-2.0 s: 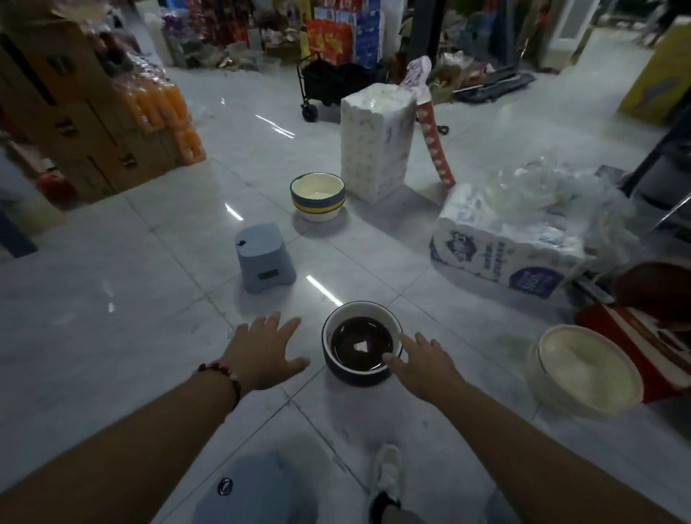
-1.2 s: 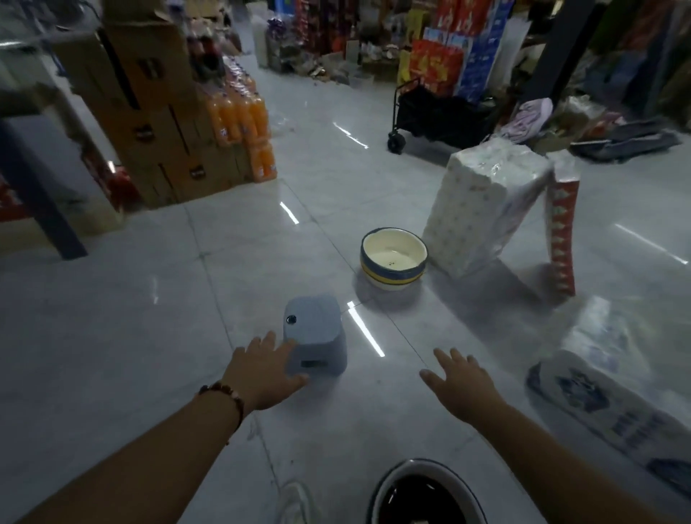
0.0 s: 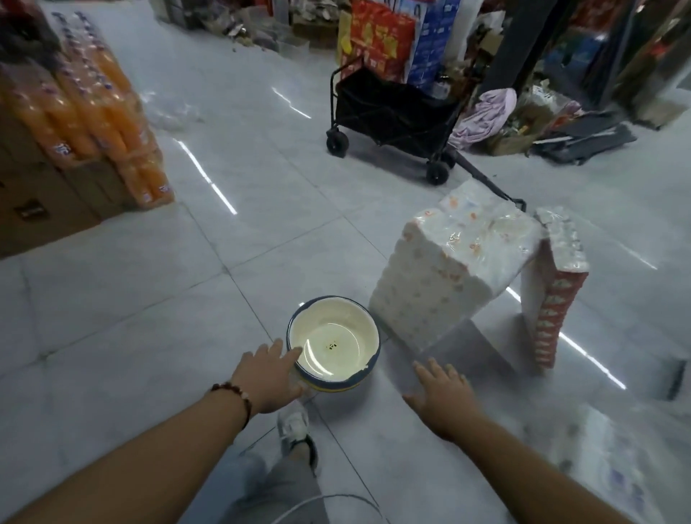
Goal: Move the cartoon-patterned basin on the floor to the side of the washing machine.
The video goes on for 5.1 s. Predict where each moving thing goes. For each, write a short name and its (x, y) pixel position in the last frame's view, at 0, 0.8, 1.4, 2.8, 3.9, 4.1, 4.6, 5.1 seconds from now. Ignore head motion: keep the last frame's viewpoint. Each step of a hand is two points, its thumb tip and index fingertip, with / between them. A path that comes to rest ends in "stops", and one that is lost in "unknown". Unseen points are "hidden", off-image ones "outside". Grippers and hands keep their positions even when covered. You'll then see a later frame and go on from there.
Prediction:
stack of blue-rimmed cartoon basins: (333, 342) (333, 342) (337, 320) hidden hidden hidden hidden hidden
left hand: (306, 381)/(300, 343) (301, 327)/(283, 331) (301, 312)/(298, 319) outside unknown
right hand: (404, 387)/(416, 355) (358, 329)/(375, 344) (373, 326)/(370, 329) unknown

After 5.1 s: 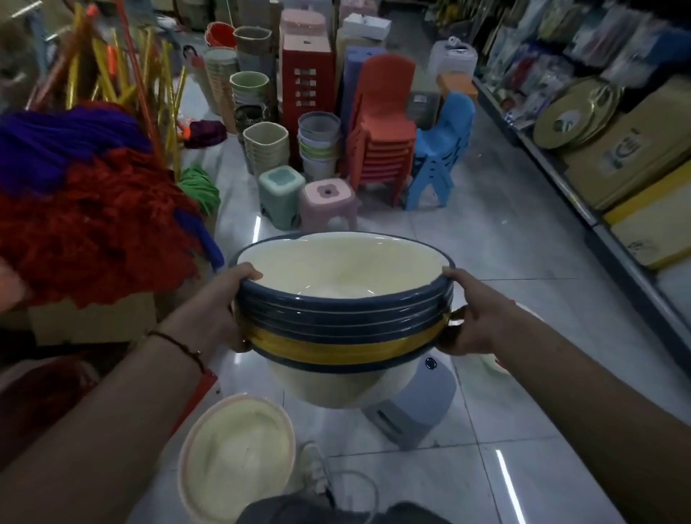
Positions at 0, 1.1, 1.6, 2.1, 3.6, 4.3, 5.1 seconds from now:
stack of blue-rimmed cartoon basins: (342, 311) (433, 115) (498, 80) (567, 74) (553, 13) outside (448, 18)
left hand: (274, 280)/(253, 298) (400, 86)/(385, 102) (480, 50)/(466, 70) (553, 49)/(541, 58) (540, 3)/(524, 21) outside (448, 25)/(443, 33)
right hand: (432, 268)/(438, 310) (481, 105)/(476, 134) (541, 78)/(532, 104) (612, 71)/(600, 100) (575, 3)/(570, 14) outside (454, 13)/(454, 12)

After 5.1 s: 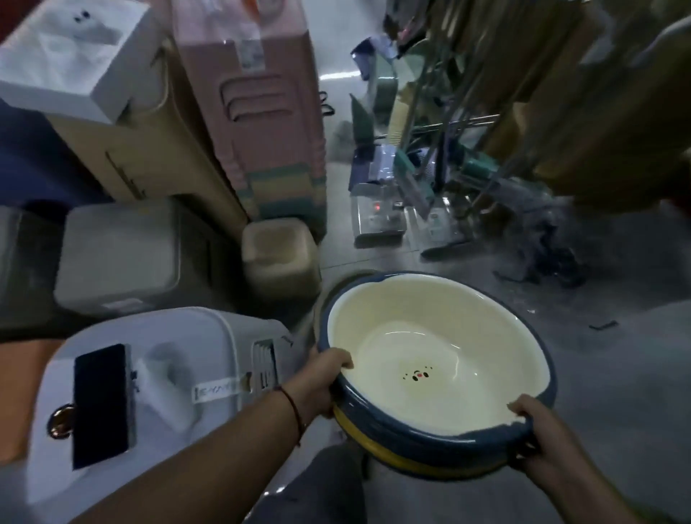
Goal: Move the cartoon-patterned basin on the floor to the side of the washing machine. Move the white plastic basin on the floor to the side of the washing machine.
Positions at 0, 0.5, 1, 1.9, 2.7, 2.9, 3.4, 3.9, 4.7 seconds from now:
stack of blue-rimmed cartoon basins: (435, 373) (373, 304) (370, 315) hidden hidden hidden hidden hidden hidden
left hand: (352, 368)/(342, 353) (337, 331)/(326, 323) (339, 347)/(318, 344) unknown
right hand: (504, 408)/(508, 409) (418, 335)/(418, 328) (414, 338)/(417, 336) outside unknown

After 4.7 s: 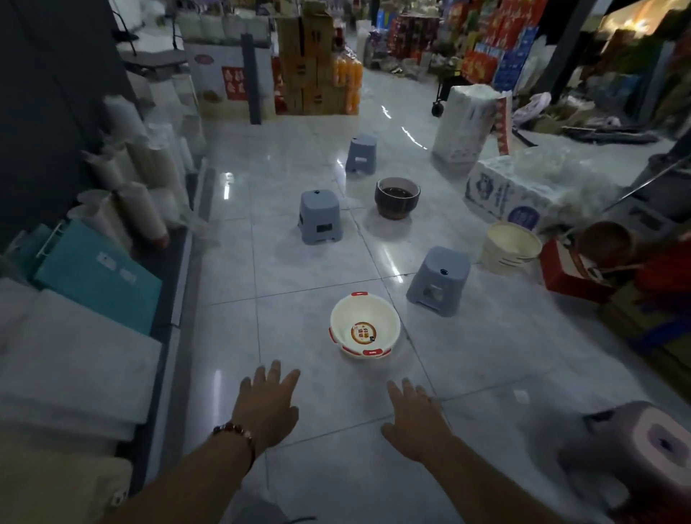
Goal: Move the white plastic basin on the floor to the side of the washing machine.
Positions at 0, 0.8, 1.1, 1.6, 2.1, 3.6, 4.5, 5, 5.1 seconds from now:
white basins with red handles: (365, 325) (365, 325) (365, 325) (364, 325) (363, 326) outside hidden hidden hidden
left hand: (298, 401)/(297, 361) (344, 255)/(354, 244) (356, 260)/(365, 255) (349, 301)/(349, 294) (346, 299)/(344, 300) (386, 461)/(395, 478) unknown
right hand: (381, 418)/(390, 374) (371, 293)/(388, 285) (381, 290)/(396, 285) (376, 332)/(390, 347) (379, 335)/(381, 336) (167, 508)/outside unknown

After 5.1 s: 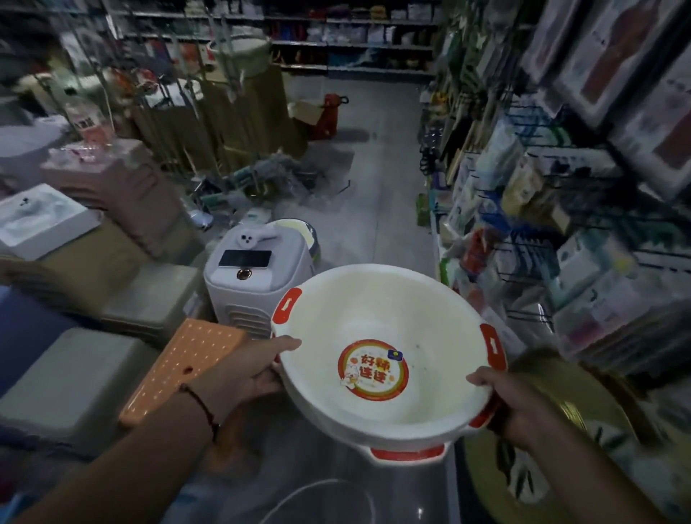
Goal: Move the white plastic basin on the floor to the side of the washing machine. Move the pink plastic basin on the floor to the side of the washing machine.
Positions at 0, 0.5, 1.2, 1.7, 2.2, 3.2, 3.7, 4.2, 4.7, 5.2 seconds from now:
white basins with red handles: (387, 359) (380, 245) (311, 192) (284, 234) (283, 240) (293, 152) hidden hidden hidden hidden
left hand: (308, 343)/(300, 339) (328, 229)/(322, 239) (287, 204)/(287, 209) (272, 247)/(271, 250) (273, 249)/(270, 247) (256, 195)/(232, 210) (345, 342)/(332, 389) (206, 502)/outside outside unknown
right hand: (461, 382)/(466, 368) (421, 245)/(415, 240) (334, 175)/(330, 175) (304, 217)/(302, 217) (301, 221)/(303, 217) (242, 159)/(212, 156) (278, 286)/(245, 304) (149, 443)/(73, 474) outside unknown

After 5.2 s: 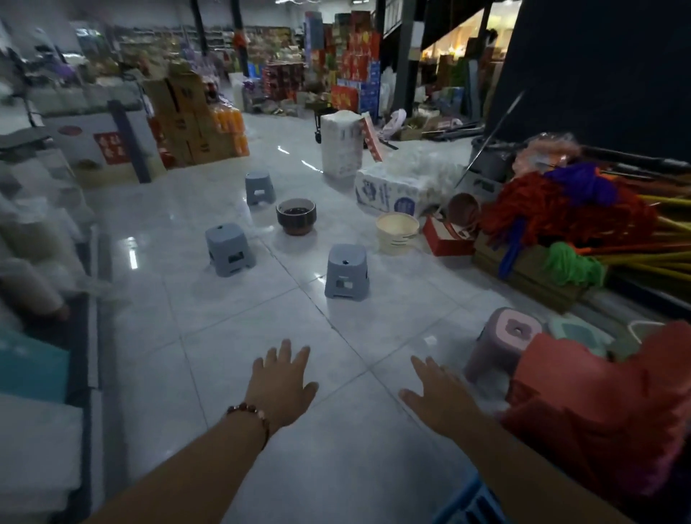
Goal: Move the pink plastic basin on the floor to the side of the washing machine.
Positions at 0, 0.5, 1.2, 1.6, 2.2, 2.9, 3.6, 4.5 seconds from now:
pink-rimmed basin stack: (396, 231) (396, 231) (396, 231) (396, 231) (396, 231) (396, 231) (396, 228) (400, 129)
left hand: (317, 379)/(305, 341) (365, 248)/(360, 228) (375, 192)/(374, 183) (390, 177)/(389, 171) (393, 173)/(390, 171) (385, 207)/(376, 210) (373, 223)/(381, 226) (378, 124)/(379, 132)
right hand: (401, 386)/(414, 353) (431, 263)/(444, 251) (419, 197)/(430, 192) (423, 188)/(431, 184) (425, 174)/(428, 173) (410, 207)/(419, 211) (411, 222)/(410, 229) (413, 119)/(411, 128)

